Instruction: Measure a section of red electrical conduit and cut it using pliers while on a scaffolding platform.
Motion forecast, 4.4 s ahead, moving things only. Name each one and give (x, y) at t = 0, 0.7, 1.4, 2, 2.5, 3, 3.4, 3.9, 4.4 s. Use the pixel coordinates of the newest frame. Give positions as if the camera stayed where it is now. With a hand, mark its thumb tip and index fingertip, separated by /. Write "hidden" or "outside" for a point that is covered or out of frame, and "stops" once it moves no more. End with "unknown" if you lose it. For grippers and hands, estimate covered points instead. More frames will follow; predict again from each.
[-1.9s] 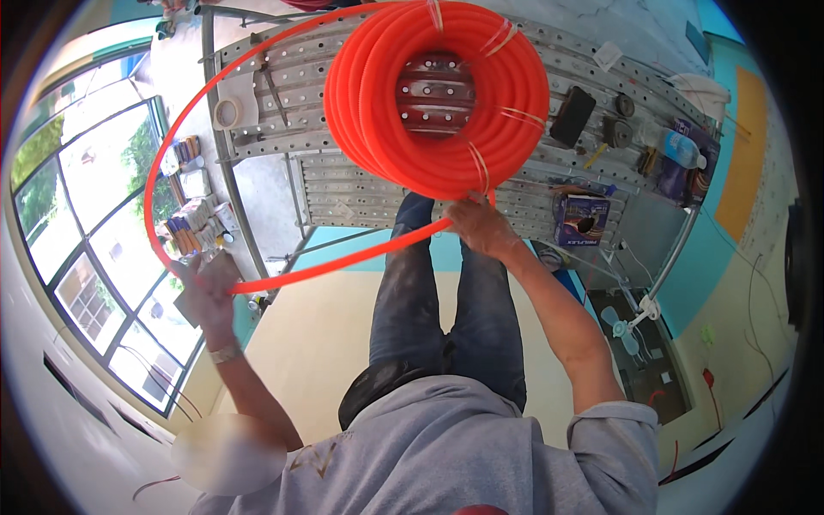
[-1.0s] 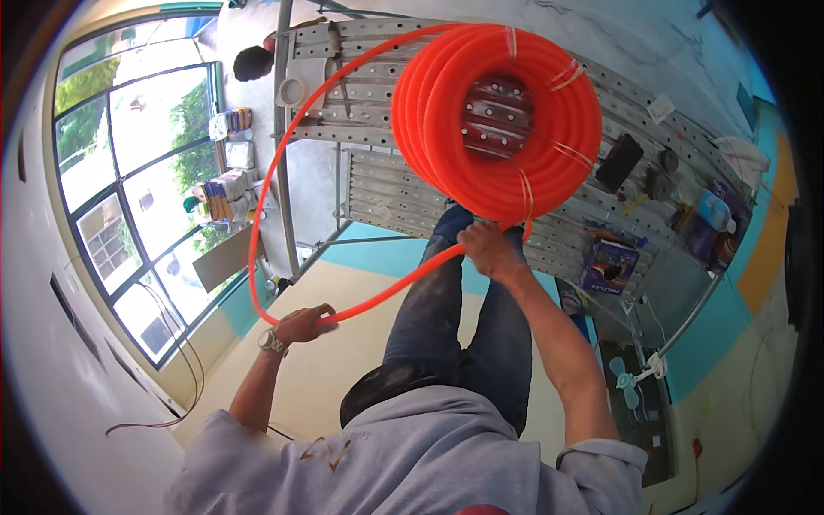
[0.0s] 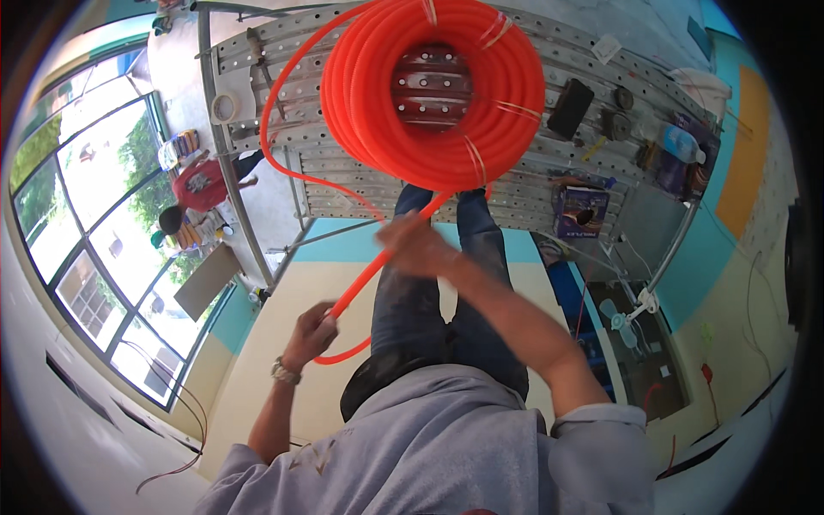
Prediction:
red corrugated conduit: (363, 279) (369, 274) (387, 247) (439, 233) (481, 186) (507, 180) (503, 178) (477, 170) (500, 161)
gray tape measure with yellow tape: (615, 126) (615, 126) (615, 126) (608, 122) (593, 173) (532, 202) (527, 216) (517, 238) (539, 214)
left hand: (332, 313)/(344, 307) (332, 304)/(343, 309) (369, 295)/(380, 289) (420, 266)/(428, 262) (470, 207)/(467, 205) (502, 194)/(497, 196) (519, 197)/(504, 190) (487, 187)/(480, 189) (492, 155)/(494, 168)
right hand: (391, 250)/(390, 242) (404, 238)/(404, 235) (533, 170)/(547, 154) (592, 125)/(617, 113) (612, 171)/(584, 154) (539, 190)/(517, 172) (502, 234)/(501, 195) (499, 246)/(490, 209) (551, 188)/(512, 174)

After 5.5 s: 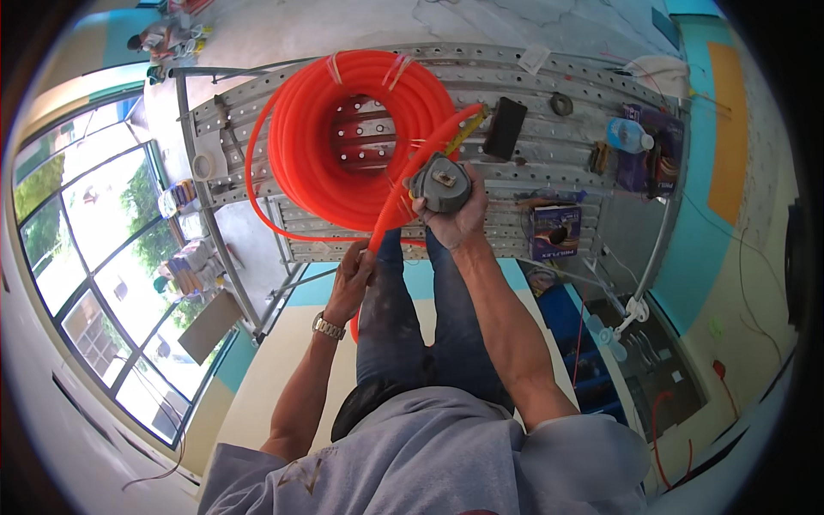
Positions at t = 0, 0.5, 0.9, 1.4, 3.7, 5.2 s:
red corrugated conduit: (391, 206) (399, 202) (399, 203) (405, 204) (280, 223) (311, 228)
gray tape measure with yellow tape: (444, 185) (469, 167) (471, 161) (459, 166) (343, 330) (351, 342)
left hand: (372, 250)/(377, 243) (373, 251)/(377, 245) (373, 248)/(377, 242) (381, 252)/(383, 249) outside (314, 55)/(306, 63)
right hand: (470, 164)/(437, 155) (493, 151)/(461, 139) (495, 144)/(463, 133) (487, 144)/(448, 140) (325, 317)/(314, 306) (342, 333)/(325, 321)

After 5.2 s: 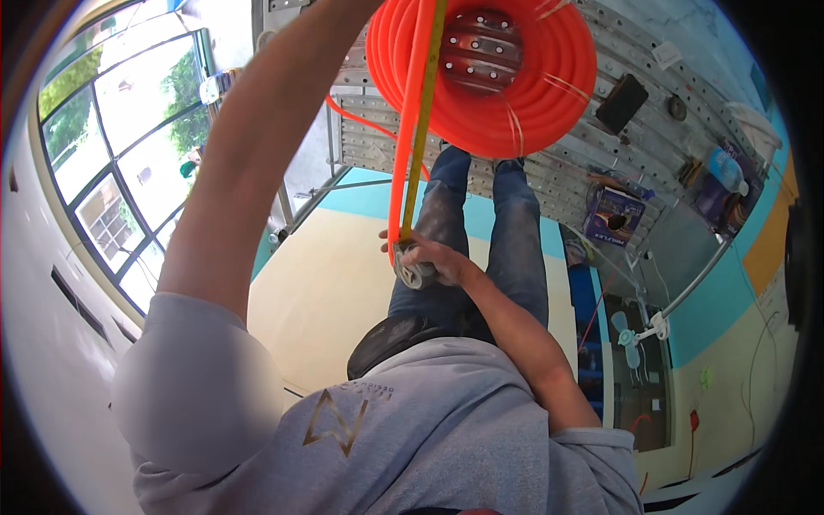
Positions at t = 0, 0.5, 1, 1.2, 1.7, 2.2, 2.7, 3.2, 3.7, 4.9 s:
red corrugated conduit: (407, 129) (382, 138) (368, 132) (378, 135) (409, 77) (383, 132) (353, 130) (361, 114) (379, 160) (383, 126)
gray tape measure with yellow tape: (412, 267) (408, 261) (406, 252) (413, 226) (419, 213) (414, 269) (399, 260) (397, 248) (406, 250) (413, 242)
left hand: outside outside outside (394, 33)/(390, 35) (431, 82)/(424, 92) outside outside (395, 131)/(382, 119) (387, 95)/(384, 107) (394, 31)/(397, 37)
right hand: (406, 255)/(386, 235) (397, 217)/(376, 226) (393, 207)/(374, 218) (402, 178)/(381, 194) (411, 172)/(388, 182) (400, 236)/(383, 237) (382, 224)/(376, 232) (380, 207)/(374, 210) (396, 215)/(388, 222) (402, 204)/(391, 208)

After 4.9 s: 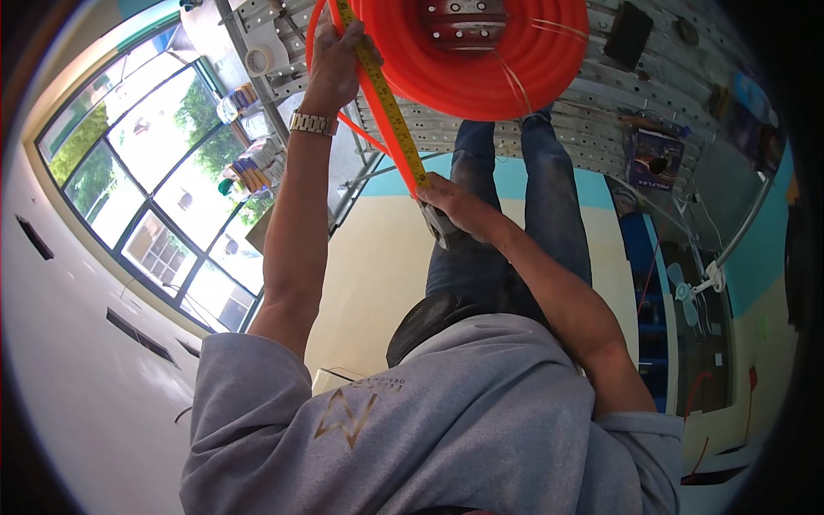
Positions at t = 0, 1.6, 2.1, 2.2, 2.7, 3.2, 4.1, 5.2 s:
red corrugated conduit: (380, 116) (372, 94) (373, 93) (373, 91) (366, 105) (395, 104) (400, 109) (374, 104)
gray tape measure with yellow tape: (439, 223) (545, 131) (587, 112) (602, 114) (660, 76) (685, 85) (658, 25) (658, 25)
thin hand saw blade with handle: (290, 23) (290, 23) (290, 23) (290, 23) (290, 23) (290, 23) (290, 23) (297, 47)
left hand: (359, 21)/(366, 25) (388, 129)/(393, 117) (392, 126)/(398, 116) (392, 125)/(398, 116) (386, 134)/(392, 123) (406, 128)/(416, 119) (404, 147)/(409, 147) (376, 139)/(379, 137)
right hand: (419, 188)/(411, 192) (514, 137)/(520, 109) (562, 113)/(576, 89) (576, 98)/(587, 79) (633, 60)/(660, 56) (666, 73)/(689, 64) (316, 6)/(299, 4) outside

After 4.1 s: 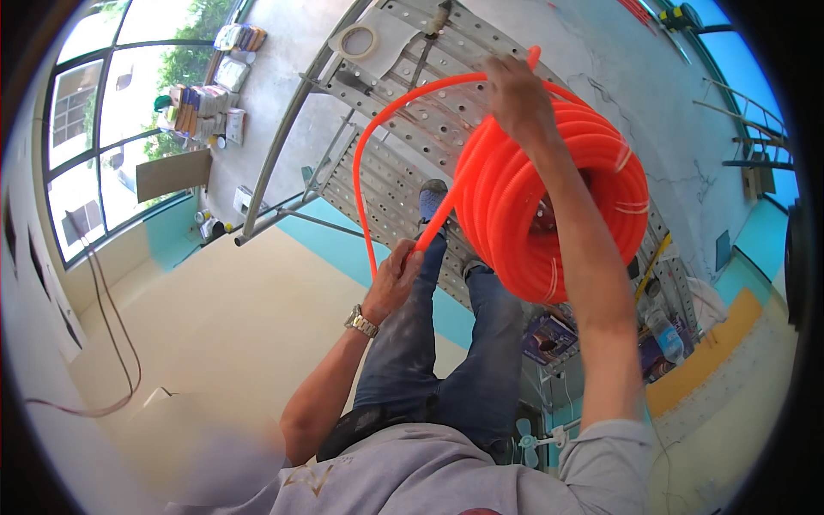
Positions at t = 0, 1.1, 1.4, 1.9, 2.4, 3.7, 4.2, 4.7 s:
red corrugated conduit: (440, 216) (438, 201) (472, 193) (516, 164) (509, 162) (455, 156) (474, 169) (450, 157)
thin hand saw blade with handle: (430, 41) (488, 109) (512, 144) (510, 177) (507, 179) (460, 204) (452, 190) (439, 169)
left hand: (419, 252)/(418, 252) (414, 233)/(411, 229) (460, 215)/(453, 206) (504, 182)/(492, 170) (500, 182)/(491, 172) (437, 180)/(424, 176) (450, 200)/(437, 194) (429, 188)/(415, 183)
right hand: (493, 81)/(484, 61) (525, 37)/(523, 15) (529, 200)/(520, 188) (522, 225)/(524, 187) (538, 241)/(534, 196) (488, 259)/(482, 217) (473, 236)/(469, 194) (454, 218)/(451, 176)

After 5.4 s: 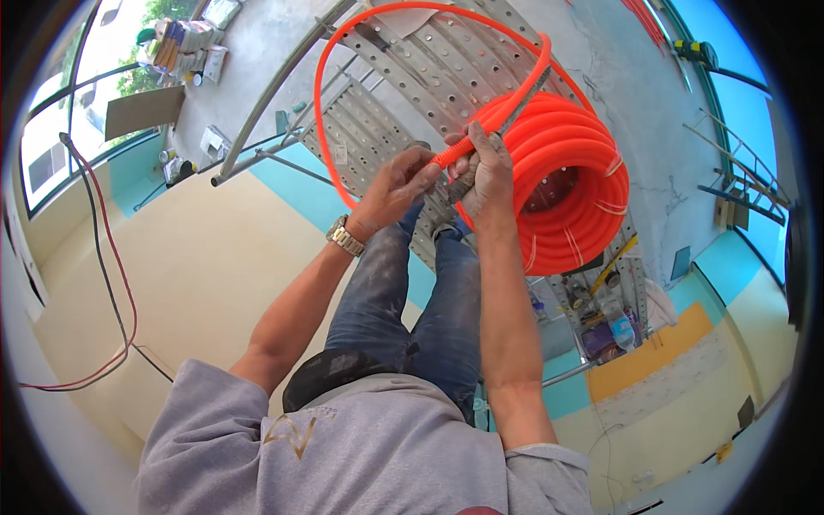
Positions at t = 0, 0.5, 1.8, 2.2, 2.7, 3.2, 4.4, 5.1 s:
red corrugated conduit: (453, 153) (457, 158) (444, 147) (457, 175) (444, 156) (427, 134) (418, 122) (408, 136)
thin hand saw blade with handle: (507, 121) (459, 188) (445, 184) (438, 180) (429, 189) (429, 188) (409, 164) (433, 148)
left hand: (435, 166)/(435, 163) (441, 183)/(428, 179) (422, 174)/(413, 171) (427, 189)/(424, 181) (413, 176)/(405, 170) (401, 169)/(393, 163) (391, 155)/(381, 153) (391, 138)/(396, 150)
right hand: (481, 120)/(475, 142) (468, 225)/(474, 206) (455, 226)/(460, 215) (447, 223)/(451, 215) (441, 218)/(446, 214) (450, 229)/(457, 224) (426, 202)/(433, 198) (413, 147)/(418, 130)

